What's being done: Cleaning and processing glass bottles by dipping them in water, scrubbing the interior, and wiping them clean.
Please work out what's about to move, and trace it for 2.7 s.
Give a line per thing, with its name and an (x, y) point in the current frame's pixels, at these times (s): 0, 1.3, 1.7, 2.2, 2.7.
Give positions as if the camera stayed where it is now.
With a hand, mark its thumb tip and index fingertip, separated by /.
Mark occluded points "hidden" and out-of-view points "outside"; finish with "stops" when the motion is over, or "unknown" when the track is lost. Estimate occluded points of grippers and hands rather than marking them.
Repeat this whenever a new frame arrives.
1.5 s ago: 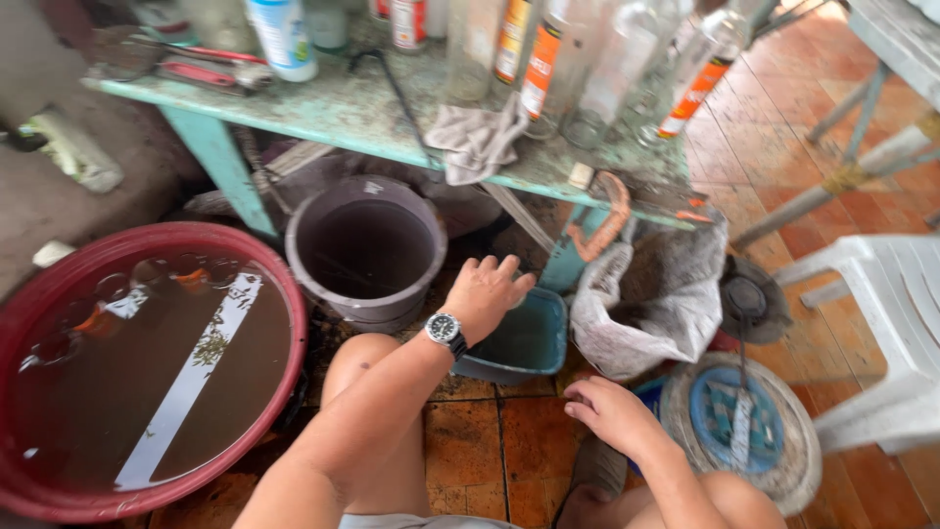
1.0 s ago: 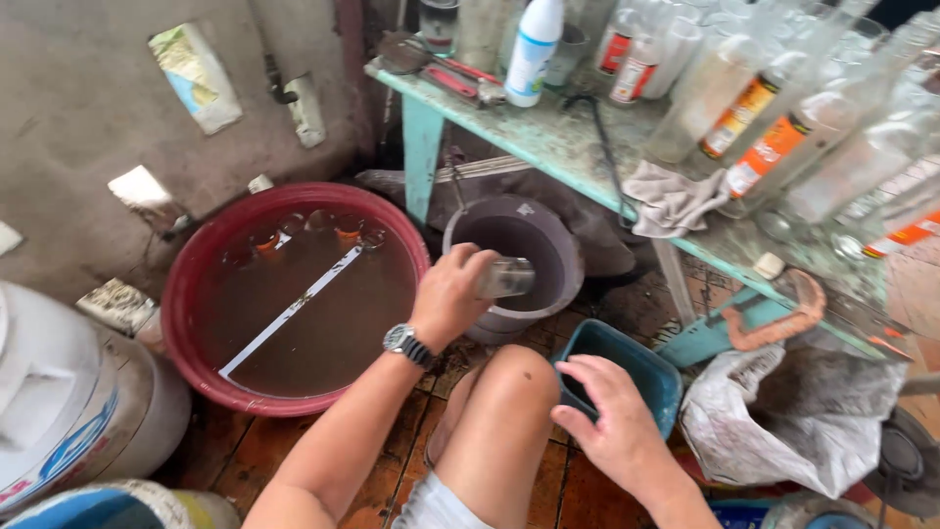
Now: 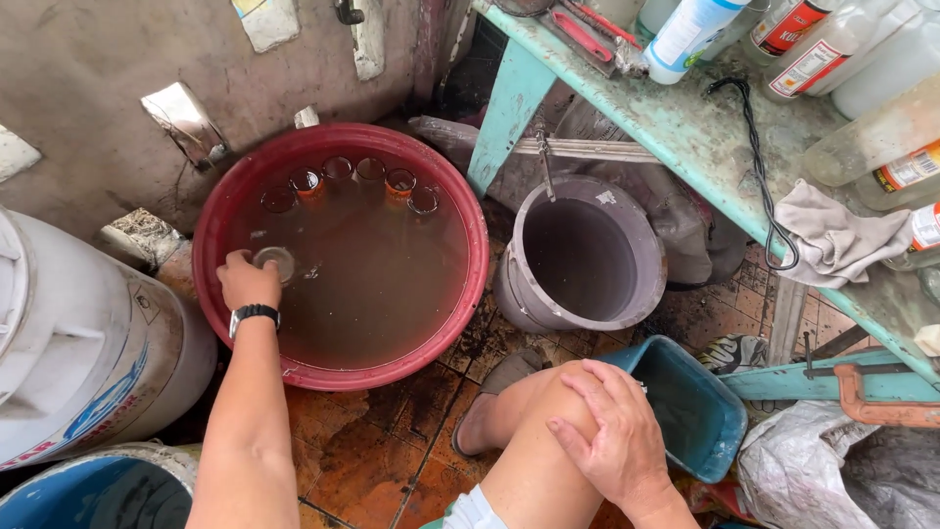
cut clear glass bottle base: (273, 264) (311, 269) stops
left hand: (268, 263)/(247, 256) (431, 455)/(411, 474) (481, 383)/(478, 383) (780, 211)/(741, 196) (723, 217)/(721, 188)
right hand: (553, 417)/(568, 378) (687, 499)/(679, 455) (694, 513)/(676, 499) (715, 515)/(708, 506) (721, 514)/(714, 505)

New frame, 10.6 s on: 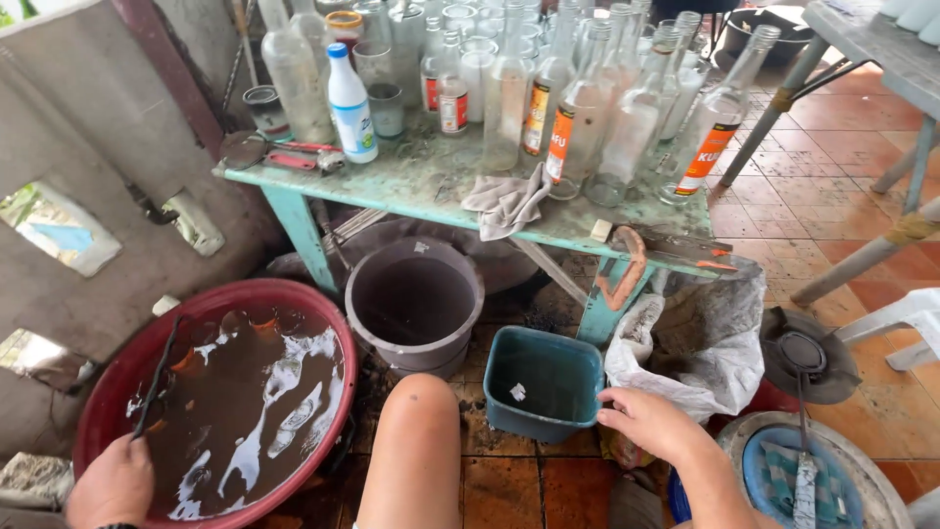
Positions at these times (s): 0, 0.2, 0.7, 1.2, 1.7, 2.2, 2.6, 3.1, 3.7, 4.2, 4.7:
black twisted wire hook: (156, 376) (236, 300) (393, 186) (403, 179) (410, 171) (570, 350) (603, 323) (585, 355) (582, 374) (564, 383) (573, 399)
left hand: (134, 442)/(140, 452) (219, 368)/(226, 360) (370, 228)/(365, 212) (397, 219)/(381, 199) (395, 222)/(397, 208) (530, 388)/(539, 385) (552, 426)/(557, 411) (537, 277)/(538, 255) (515, 239)/(518, 224) (507, 232)/(506, 218) (513, 234)/(511, 220)
right hand: (596, 413)/(595, 400) (606, 418)/(604, 406) (619, 415)/(618, 403) (618, 413)/(622, 406) (620, 410)/(620, 402) (585, 385)/(570, 362) (596, 394)/(585, 400) (631, 419)/(624, 404) (631, 423)/(620, 404) (612, 426)/(600, 405) (627, 440)/(611, 417)

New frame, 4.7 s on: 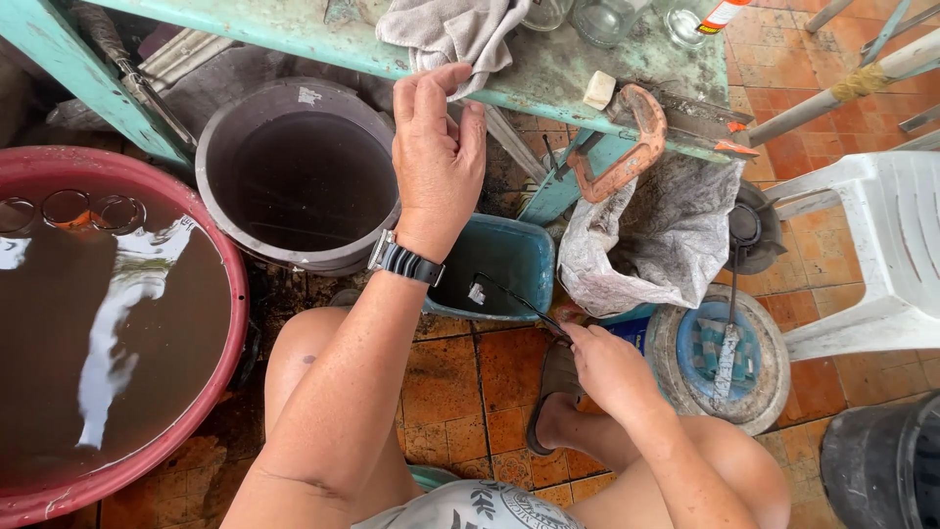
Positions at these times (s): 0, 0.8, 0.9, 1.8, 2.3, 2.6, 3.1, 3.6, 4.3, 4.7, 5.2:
black twisted wire hook: (524, 304) (731, 258) (742, 236) (703, 223) (708, 226) (706, 242) (567, 288) (526, 274) (504, 274) (506, 278) (508, 283)
small white label scrap: (477, 294) (672, 207) (696, 189) hidden hidden hidden hidden hidden hidden hidden hidden
left hand: (471, 104)/(469, 79) (462, 119)/(460, 88) (467, 120)/(465, 89) (471, 127)/(468, 94) (476, 130)/(473, 96) (473, 122)/(470, 90) (445, 102)/(441, 73) (445, 89)/(435, 55) stops
right hand: (583, 348)/(565, 322) (767, 347)/(759, 314) (769, 331)/(765, 296) (693, 298)/(696, 268) (703, 290)/(711, 260) (728, 336)/(728, 320) (623, 332)/(614, 315) (561, 305)/(548, 292) (512, 275)/(514, 287) (500, 283)/(501, 294) (508, 281)/(510, 295)

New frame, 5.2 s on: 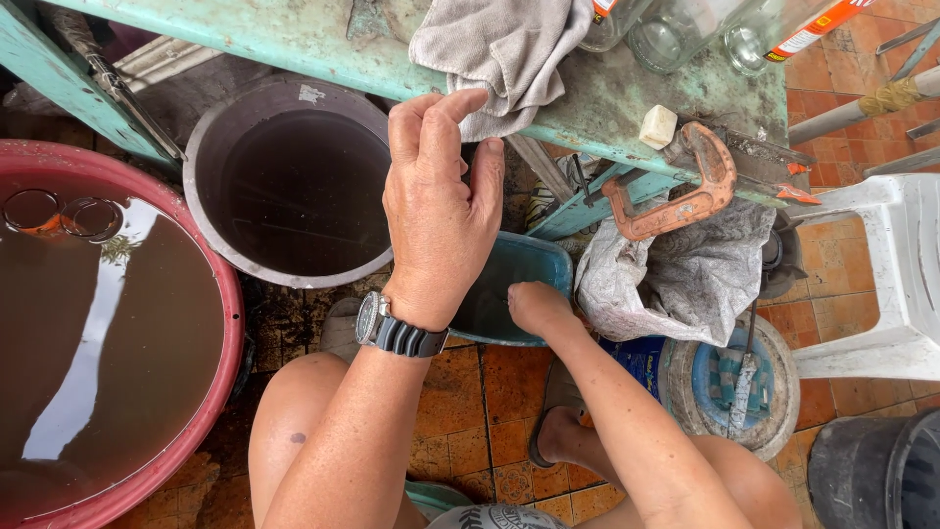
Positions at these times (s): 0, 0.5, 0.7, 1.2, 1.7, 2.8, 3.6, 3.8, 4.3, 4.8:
black twisted wire hook: (518, 305) (521, 313) (530, 321) (534, 343) (532, 352) (584, 371) (677, 388) (718, 386) (782, 366) (769, 339)
cut clear glass bottle neck: hidden hidden hidden hidden (468, 288) (537, 269) (685, 270) (723, 278) (792, 270) hidden
left hand: (490, 139)/(481, 100) (490, 138)/(480, 100) (485, 138)/(478, 99) (486, 139)/(480, 105) (486, 140)/(479, 109) (471, 140)/(462, 112) (478, 158)/(474, 129) (483, 164)/(481, 139) (485, 166)/(486, 134) (487, 164)/(487, 135)
right hand: (517, 302)/(519, 316) (538, 308)/(532, 319) (556, 315)/(548, 326) (583, 359)/(569, 365) (570, 376)/(556, 373) (634, 439)/(616, 427) (709, 484)/(688, 461) (740, 476)/(728, 455) (788, 440)/(781, 417) (762, 436)/(766, 409)

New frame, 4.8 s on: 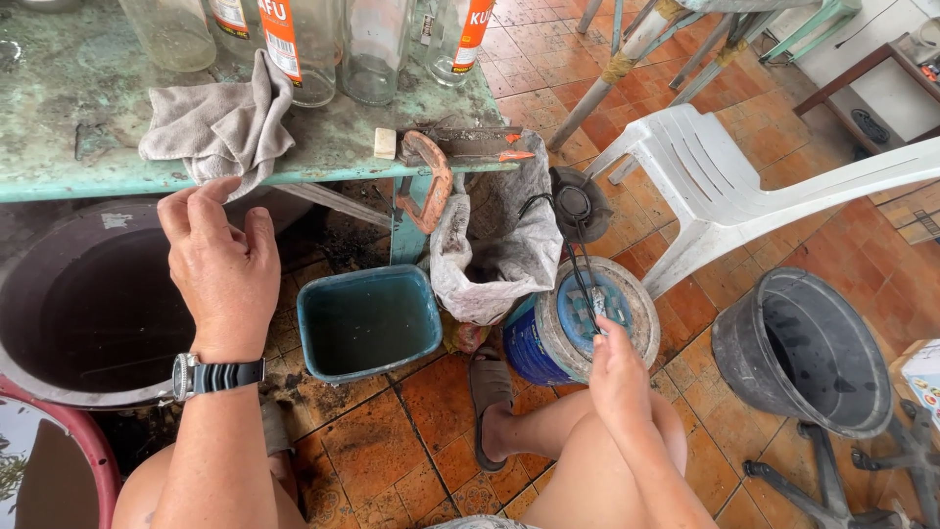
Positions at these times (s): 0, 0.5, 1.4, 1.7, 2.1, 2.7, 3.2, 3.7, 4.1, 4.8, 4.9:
black twisted wire hook: (574, 264) (508, 265) (45, 93) (45, 93) (45, 93) hidden hidden hidden hidden hidden hidden
white woven sack: (495, 242) (495, 242) (495, 242) (495, 242) (494, 237) (500, 232) (499, 206) (501, 214) (500, 224) (503, 233) (503, 231)
left hand: (251, 211)/(234, 188) (234, 207)/(212, 181) (85, 199)/(57, 183) (86, 210)/(59, 191) (340, 231)/(344, 225) (463, 298)/(461, 284) (461, 259)/(458, 242) (462, 281)/(454, 272) (462, 300)/(452, 304) (464, 321)/(455, 323) (463, 315)/(456, 318)
right hand: (600, 340)/(599, 319) (589, 357)/(573, 337) (65, 154)/(107, 97) (257, 297)/(272, 296) (528, 244)/(547, 256) (544, 271)/(553, 301) (550, 221)/(546, 241) (550, 233)/(553, 261) (550, 258)/(556, 276) (557, 286)/(572, 298) (557, 281)/(570, 295)

